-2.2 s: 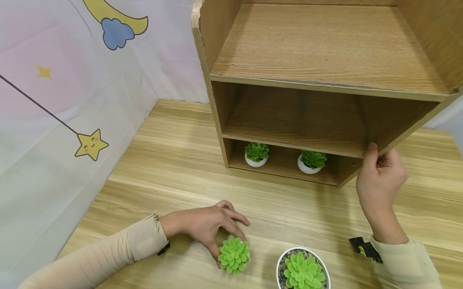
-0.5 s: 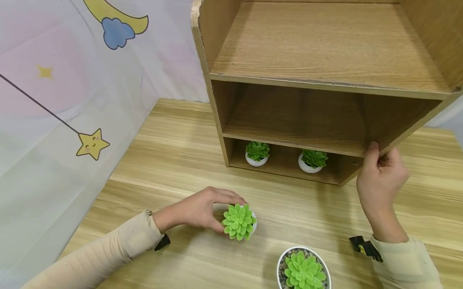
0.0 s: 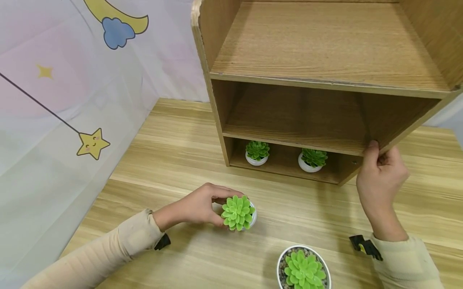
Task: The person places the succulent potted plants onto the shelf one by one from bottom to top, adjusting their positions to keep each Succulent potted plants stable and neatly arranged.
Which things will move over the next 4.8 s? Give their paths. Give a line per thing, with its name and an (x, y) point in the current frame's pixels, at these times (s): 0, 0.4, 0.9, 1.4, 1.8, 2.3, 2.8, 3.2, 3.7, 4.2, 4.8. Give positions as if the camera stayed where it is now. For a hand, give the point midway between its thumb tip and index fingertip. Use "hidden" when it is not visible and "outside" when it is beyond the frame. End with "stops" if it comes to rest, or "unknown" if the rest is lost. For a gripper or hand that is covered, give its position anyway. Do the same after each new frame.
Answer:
small green succulent in white ribbed pot: (239, 213) (239, 209) (238, 203) (237, 190) (236, 182) (238, 177) (240, 169) (239, 166) (239, 162) (242, 160) (245, 154)
left hand: (232, 209) (234, 207) (234, 200) (232, 188) (231, 182) (233, 177) (235, 170) (234, 167) (234, 164) (236, 163) (240, 158)

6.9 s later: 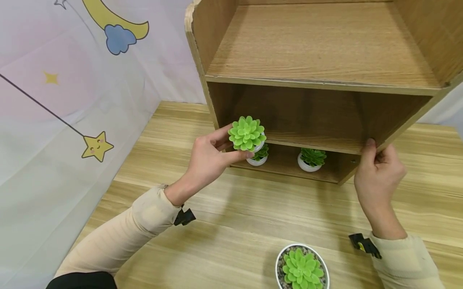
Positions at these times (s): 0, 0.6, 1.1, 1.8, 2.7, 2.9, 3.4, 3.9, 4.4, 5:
small green succulent in white ribbed pot: (247, 135) (248, 130) (250, 128) (251, 124) (255, 117) (256, 116) (258, 114) (259, 113) stops
left hand: (242, 139) (245, 136) (246, 133) (248, 129) (251, 123) (253, 121) (255, 121) stops

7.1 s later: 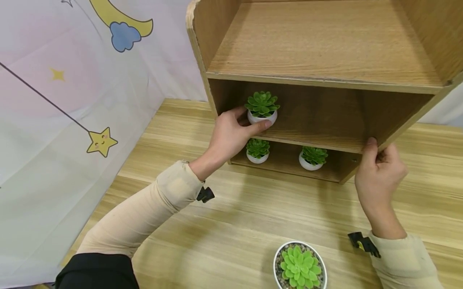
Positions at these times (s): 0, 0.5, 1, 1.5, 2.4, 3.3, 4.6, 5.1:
left hand: (259, 122) (255, 116) (254, 111) (255, 111) (255, 116) (251, 125) (255, 141) (255, 148)

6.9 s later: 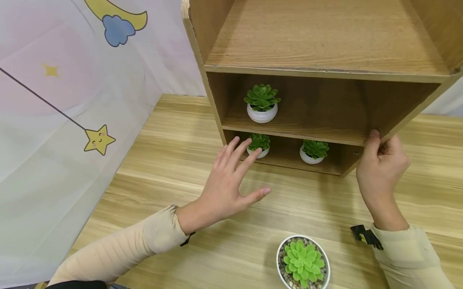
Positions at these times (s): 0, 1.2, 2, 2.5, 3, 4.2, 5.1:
left hand: (260, 169) (269, 193) (271, 205) (273, 213) (274, 224) (282, 236) (289, 243)

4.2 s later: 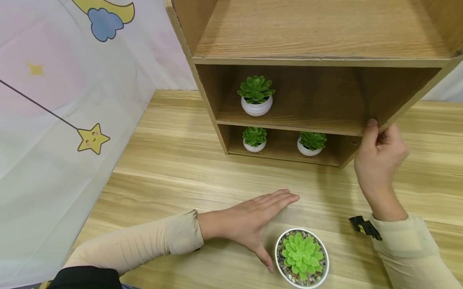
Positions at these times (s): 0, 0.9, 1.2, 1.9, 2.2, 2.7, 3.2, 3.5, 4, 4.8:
left hand: (280, 231) (287, 237) (290, 240) (293, 248) (294, 253) (294, 257) stops

